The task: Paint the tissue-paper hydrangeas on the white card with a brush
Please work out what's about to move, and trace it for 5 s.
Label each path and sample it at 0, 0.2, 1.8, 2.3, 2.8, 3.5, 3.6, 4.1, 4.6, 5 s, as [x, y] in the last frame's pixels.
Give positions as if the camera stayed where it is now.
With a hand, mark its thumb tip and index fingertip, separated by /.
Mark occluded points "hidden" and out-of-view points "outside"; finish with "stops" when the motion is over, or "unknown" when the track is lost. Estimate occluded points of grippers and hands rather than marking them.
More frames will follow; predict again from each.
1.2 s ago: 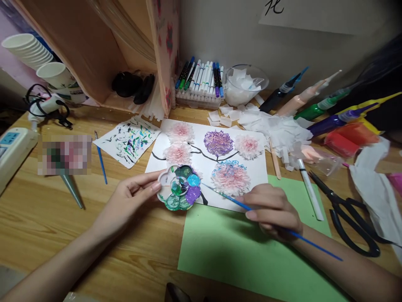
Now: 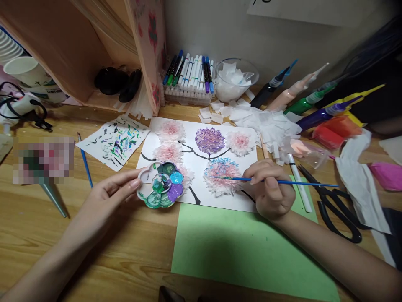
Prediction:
long blue paintbrush: [278, 182] [272, 182] [284, 186] [238, 213] [268, 185] [280, 179] [284, 181] [283, 181] [249, 200] [238, 207]
left hand: [142, 178]/[146, 168] [142, 178]/[146, 168] [141, 175]/[146, 166] [147, 185]/[150, 170] [142, 181]/[145, 167] [141, 177]/[143, 164] [140, 177]/[142, 164] [141, 176]/[144, 165] [144, 180]/[148, 167] [149, 185]/[153, 170]
right hand: [268, 178]/[250, 185] [266, 178]/[248, 185] [276, 179]/[258, 185] [242, 222]/[217, 206] [277, 185]/[250, 183] [274, 175]/[255, 179] [279, 177]/[257, 182] [278, 177]/[259, 183] [249, 211]/[225, 201] [241, 215]/[216, 203]

